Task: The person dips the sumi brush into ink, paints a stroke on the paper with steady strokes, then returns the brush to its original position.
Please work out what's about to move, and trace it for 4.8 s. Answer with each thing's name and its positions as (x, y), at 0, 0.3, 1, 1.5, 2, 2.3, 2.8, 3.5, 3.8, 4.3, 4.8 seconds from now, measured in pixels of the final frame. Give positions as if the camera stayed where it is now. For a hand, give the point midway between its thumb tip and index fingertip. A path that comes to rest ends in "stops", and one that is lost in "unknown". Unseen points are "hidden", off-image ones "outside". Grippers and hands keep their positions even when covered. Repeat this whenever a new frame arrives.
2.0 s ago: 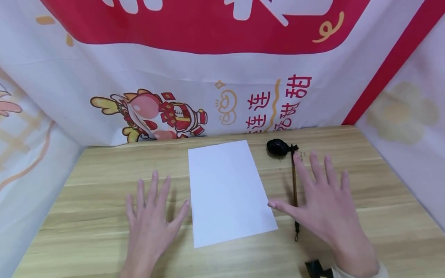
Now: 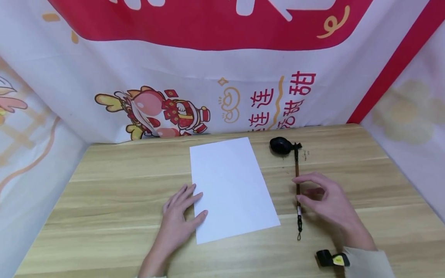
sumi brush with brown handle: (298, 189) (298, 189) (298, 188) (296, 187) (297, 184) (300, 180) (301, 178) (300, 168) (297, 157) (300, 130) (301, 119)
right hand: (290, 189) (293, 191) (291, 196) (290, 195) (291, 193) (295, 188) (301, 182) (298, 170) (293, 155) (297, 126) (300, 110)

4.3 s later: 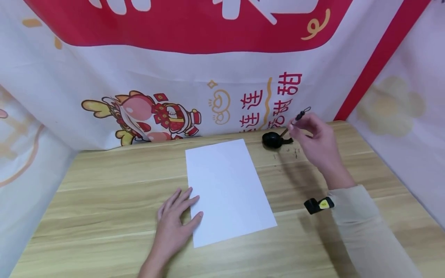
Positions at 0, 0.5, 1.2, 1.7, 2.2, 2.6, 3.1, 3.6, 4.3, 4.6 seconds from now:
sumi brush with brown handle: (289, 129) (290, 118) (290, 118) (289, 116) (288, 115) (288, 114) (284, 116) (286, 115) (285, 116) (282, 116)
right hand: (286, 125) (288, 109) (287, 109) (287, 104) (286, 101) (286, 101) (284, 102) (286, 99) (284, 102) (283, 100)

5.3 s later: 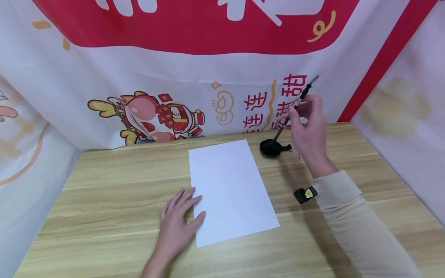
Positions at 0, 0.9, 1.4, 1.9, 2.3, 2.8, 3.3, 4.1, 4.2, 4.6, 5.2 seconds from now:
sumi brush with brown handle: (289, 117) (290, 119) (290, 120) (287, 121) (289, 122) (292, 120) (292, 119) (299, 118) stops
right hand: (288, 104) (291, 104) (290, 104) (289, 106) (290, 106) (293, 105) (293, 105) (302, 101) stops

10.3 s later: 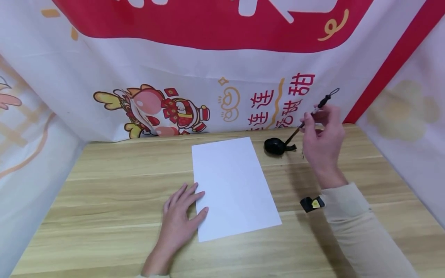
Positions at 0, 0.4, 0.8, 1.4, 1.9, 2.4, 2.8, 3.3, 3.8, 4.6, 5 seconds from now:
sumi brush with brown handle: (305, 123) (303, 123) (296, 123) (269, 154) (254, 152) (228, 160) (228, 160) (229, 160) (230, 160) (227, 161) (227, 162)
right hand: (307, 108) (305, 108) (299, 109) (276, 142) (260, 144) (236, 153) (232, 155) (233, 154) (234, 154) (231, 156) (229, 157)

